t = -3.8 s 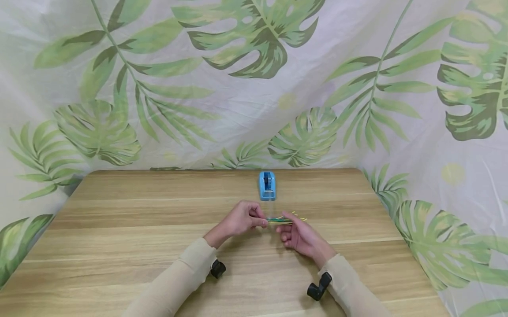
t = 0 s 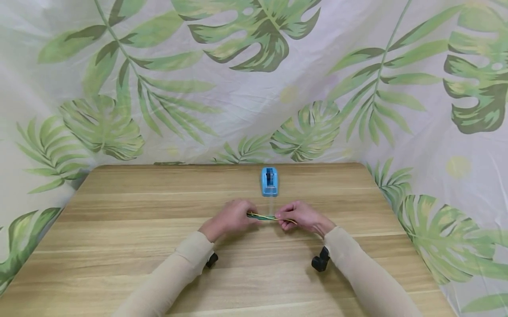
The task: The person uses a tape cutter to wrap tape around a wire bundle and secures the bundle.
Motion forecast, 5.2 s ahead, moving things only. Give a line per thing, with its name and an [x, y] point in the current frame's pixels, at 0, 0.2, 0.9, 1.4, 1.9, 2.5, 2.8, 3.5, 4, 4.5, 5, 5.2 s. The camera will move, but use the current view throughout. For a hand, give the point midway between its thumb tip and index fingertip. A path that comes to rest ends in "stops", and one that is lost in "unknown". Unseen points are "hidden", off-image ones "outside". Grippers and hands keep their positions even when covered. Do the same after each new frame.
left hand: [250, 220] [247, 214] [241, 203] [244, 216] [243, 215] [243, 213] [243, 211] [244, 211] [245, 203] [244, 210] stops
right hand: [267, 217] [267, 217] [267, 214] [268, 214] [267, 213] [268, 207] [270, 205] [266, 214] stops

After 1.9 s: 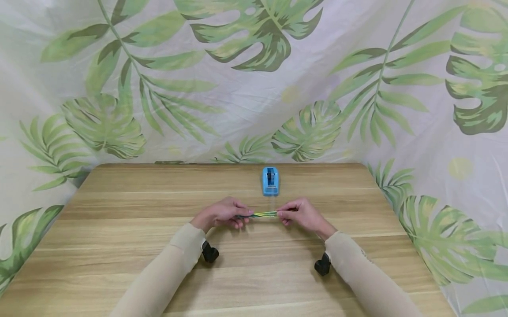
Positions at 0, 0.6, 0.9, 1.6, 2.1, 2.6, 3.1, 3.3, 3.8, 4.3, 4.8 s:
left hand: [244, 215] [244, 212] [243, 211] [245, 210] [246, 202] [245, 209] stops
right hand: [268, 213] [268, 206] [270, 205] [266, 214] [266, 213] [267, 213] [266, 212] [266, 212] [272, 201] [269, 206] [269, 206]

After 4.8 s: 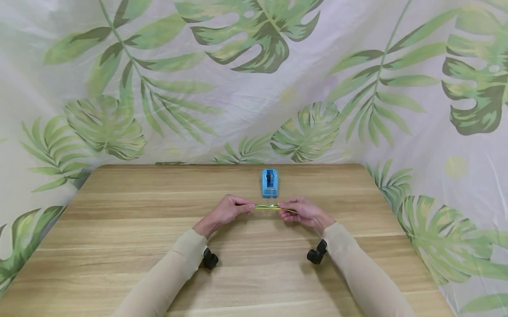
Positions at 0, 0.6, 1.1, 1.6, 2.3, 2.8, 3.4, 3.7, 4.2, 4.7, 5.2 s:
left hand: [246, 207] [246, 202] [246, 205] [247, 209] [246, 208] [246, 207] [244, 197] [239, 194] [243, 199] stops

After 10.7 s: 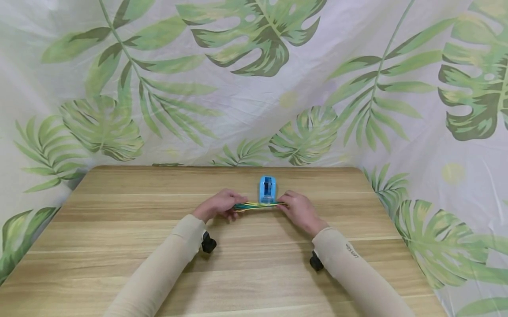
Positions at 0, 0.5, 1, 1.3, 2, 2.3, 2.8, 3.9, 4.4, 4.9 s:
left hand: [237, 203] [239, 203] [239, 202] [239, 200] [239, 195] [240, 193] [241, 197] [243, 204] [248, 198] [252, 198]

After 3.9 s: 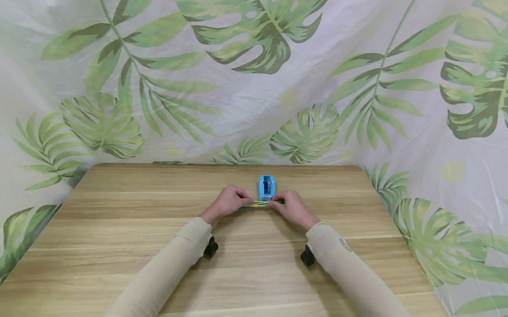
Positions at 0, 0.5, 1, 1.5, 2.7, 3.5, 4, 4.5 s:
left hand: [243, 202] [249, 196] [253, 195] [254, 196] [245, 198] [236, 201] stops
right hand: [259, 204] [259, 204] [259, 204] [259, 205] [258, 200] [251, 198] [247, 201] [247, 199]

